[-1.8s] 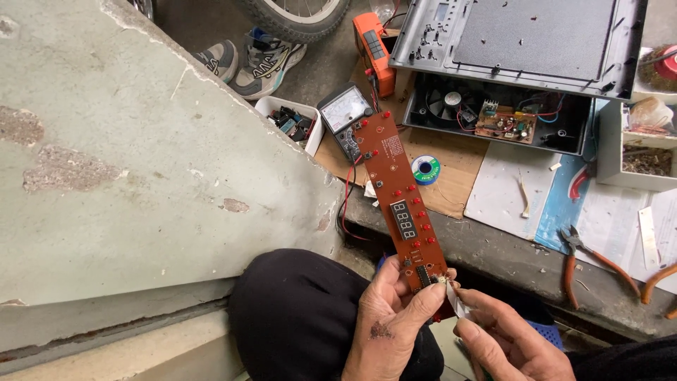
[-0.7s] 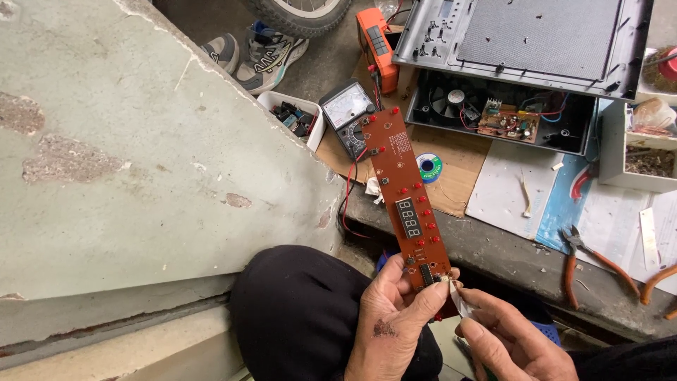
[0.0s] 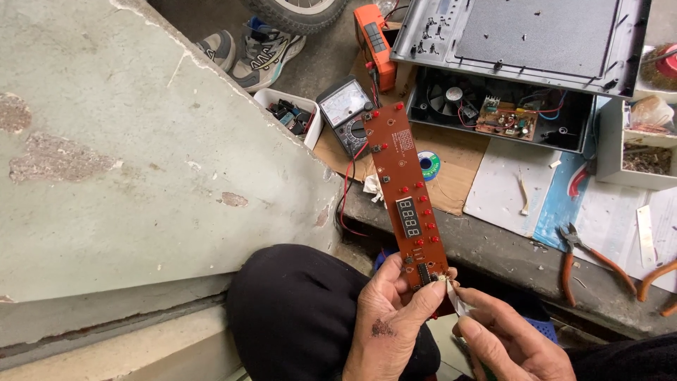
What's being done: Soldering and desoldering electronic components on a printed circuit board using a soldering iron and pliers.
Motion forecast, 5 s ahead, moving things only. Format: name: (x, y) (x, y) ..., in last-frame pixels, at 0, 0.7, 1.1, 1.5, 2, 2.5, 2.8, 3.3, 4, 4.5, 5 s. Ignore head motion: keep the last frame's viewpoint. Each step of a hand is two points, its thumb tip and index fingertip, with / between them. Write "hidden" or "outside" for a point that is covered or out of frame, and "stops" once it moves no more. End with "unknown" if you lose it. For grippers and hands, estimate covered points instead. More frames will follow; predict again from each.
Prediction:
green-handled utility knife: (469, 322) (468, 323) (468, 323) (468, 324) (477, 327) (479, 328) (478, 330) (496, 332) (469, 330) stops
right hand: (462, 324)/(456, 296) (460, 324)/(458, 296) (461, 326)/(458, 298) (459, 325)/(457, 299) (461, 329)/(462, 304) (464, 332)/(460, 306) (472, 332)/(462, 303) (498, 318)/(484, 279) (466, 328)/(460, 289) stops

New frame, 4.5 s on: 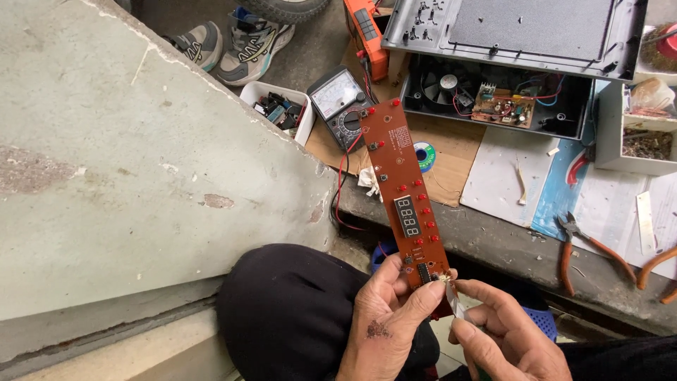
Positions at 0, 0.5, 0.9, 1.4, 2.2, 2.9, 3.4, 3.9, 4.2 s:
left hand: (439, 284)/(438, 254) (440, 282)/(440, 252) (441, 285)/(441, 255) (442, 281)/(441, 252) (453, 287)/(456, 266) stops
right hand: (461, 322)/(456, 284) (462, 321)/(456, 285) (463, 321)/(456, 287) (459, 322)/(458, 289) (459, 320)/(463, 296) (458, 319)/(461, 297) (459, 326)/(464, 296) (464, 327)/(466, 302) (462, 326)/(461, 303)

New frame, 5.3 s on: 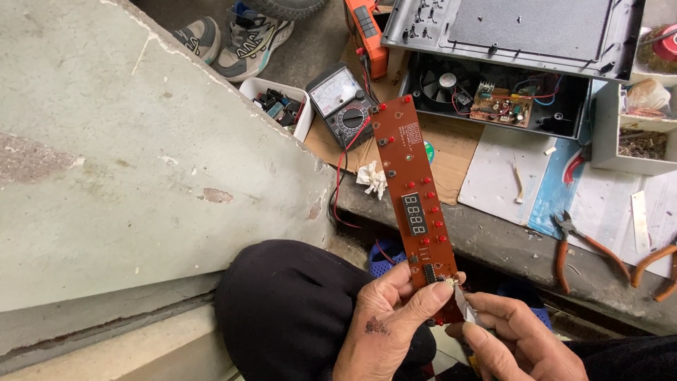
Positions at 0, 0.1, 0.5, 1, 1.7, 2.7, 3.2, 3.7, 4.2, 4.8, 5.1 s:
left hand: (447, 283)/(457, 261) (448, 283)/(458, 262) (447, 284)/(457, 263) (449, 285)/(456, 267) (454, 296)/(458, 271) (453, 293)/(455, 270) (453, 291)/(455, 263) (452, 289)/(455, 261) (446, 288)/(453, 260) stops
right hand: (468, 330)/(462, 300) (468, 330)/(461, 300) (468, 328)/(460, 300) (465, 326)/(461, 300) (465, 328)/(462, 302) (463, 323)/(470, 285) (463, 322)/(464, 275) (462, 320)/(456, 271) (479, 319)/(471, 277) (476, 328)/(466, 288) (477, 326)/(466, 289)

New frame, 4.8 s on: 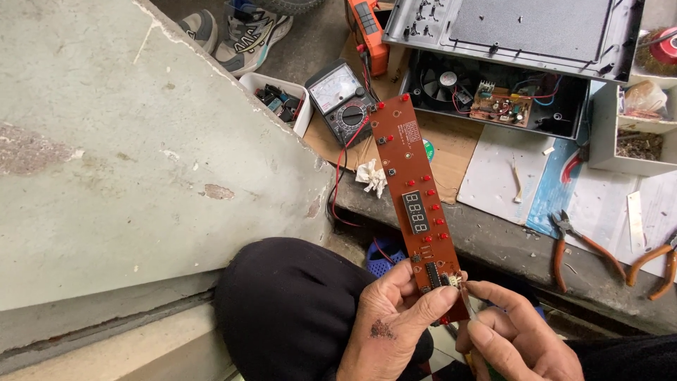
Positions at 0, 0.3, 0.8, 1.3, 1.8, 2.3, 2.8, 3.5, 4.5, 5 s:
right hand: (478, 325)/(466, 285) (479, 324)/(467, 287) (477, 325)/(464, 290) (476, 324)/(463, 291) (463, 323)/(471, 273) (476, 319)/(467, 275) (477, 320)/(470, 278) (469, 323)/(477, 284) (464, 321)/(469, 280) (459, 320)/(467, 275)

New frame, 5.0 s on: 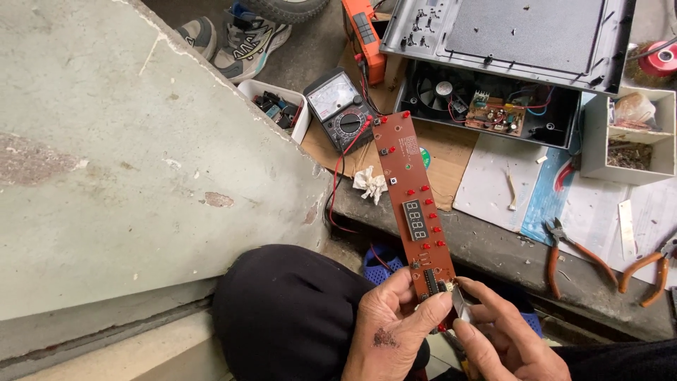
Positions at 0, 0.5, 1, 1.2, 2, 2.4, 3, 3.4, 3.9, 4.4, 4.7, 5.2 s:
green-handled utility knife: (468, 323) (471, 321) (473, 327) (474, 328) (474, 329) (473, 328) (471, 327) (475, 327) (482, 329) (500, 335) (508, 333) (532, 334)
right hand: (455, 327)/(463, 282) (465, 321)/(466, 279) (470, 326)/(467, 281) (469, 324)/(465, 284) (468, 326)/(465, 289) (466, 323)/(468, 291) (465, 325)/(464, 284) (465, 325)/(460, 282) (479, 322)/(472, 282) (496, 318)/(487, 274) (512, 308)/(497, 267) (504, 297)/(487, 319)

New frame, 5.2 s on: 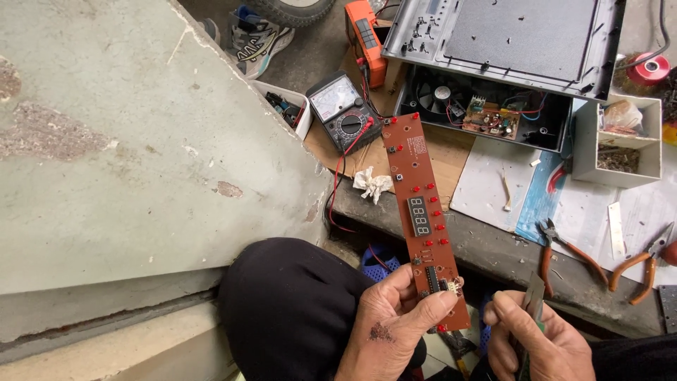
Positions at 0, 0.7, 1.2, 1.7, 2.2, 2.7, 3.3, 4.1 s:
long red-brown display circuit board: (423, 215) (436, 219) stops
green-handled utility knife: (527, 330) (508, 330) stops
right hand: (500, 296)/(484, 317) (479, 290)/(466, 292) (474, 293)/(463, 300) (473, 295)/(465, 301) (473, 298)/(466, 304) stops

